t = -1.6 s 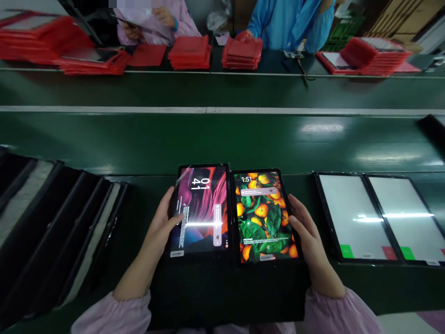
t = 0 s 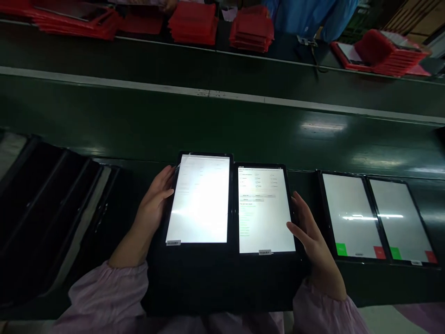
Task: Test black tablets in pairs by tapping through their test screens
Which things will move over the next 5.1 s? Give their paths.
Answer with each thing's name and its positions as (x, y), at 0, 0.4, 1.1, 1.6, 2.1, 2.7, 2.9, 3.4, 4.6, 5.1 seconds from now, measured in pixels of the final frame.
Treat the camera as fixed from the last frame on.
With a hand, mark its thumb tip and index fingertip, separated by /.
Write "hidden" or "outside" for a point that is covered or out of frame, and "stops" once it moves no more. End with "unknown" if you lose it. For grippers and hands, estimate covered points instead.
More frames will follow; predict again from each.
left hand: (174, 186)/(170, 167) (175, 188)/(173, 165) (183, 218)/(159, 187) (186, 229)/(161, 190) (172, 216)/(165, 191) (176, 225)/(170, 191) (173, 225)/(169, 194) (173, 228)/(169, 195) (160, 184)/(155, 185) (160, 185)/(148, 203)
right hand: (286, 218)/(290, 191) (283, 230)/(294, 197) (280, 236)/(301, 202) (272, 241)/(295, 209) (253, 251)/(243, 250) (255, 247)/(245, 248) (260, 247)/(249, 248) (260, 243)/(250, 243) (289, 198)/(277, 199) (255, 215)/(247, 216)

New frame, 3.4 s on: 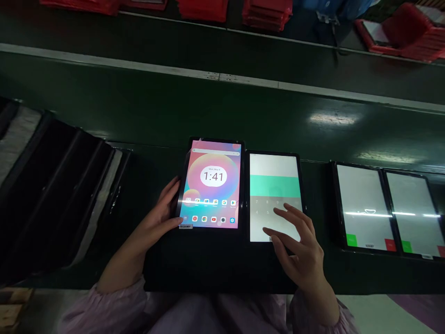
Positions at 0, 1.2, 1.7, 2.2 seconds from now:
left hand: (185, 213)/(181, 182) (172, 169)/(168, 170) (173, 170)/(162, 187) (179, 176)/(158, 190)
right hand: (273, 230)/(263, 231) (303, 188)/(289, 189) (267, 204)/(258, 205) (302, 190)/(288, 189)

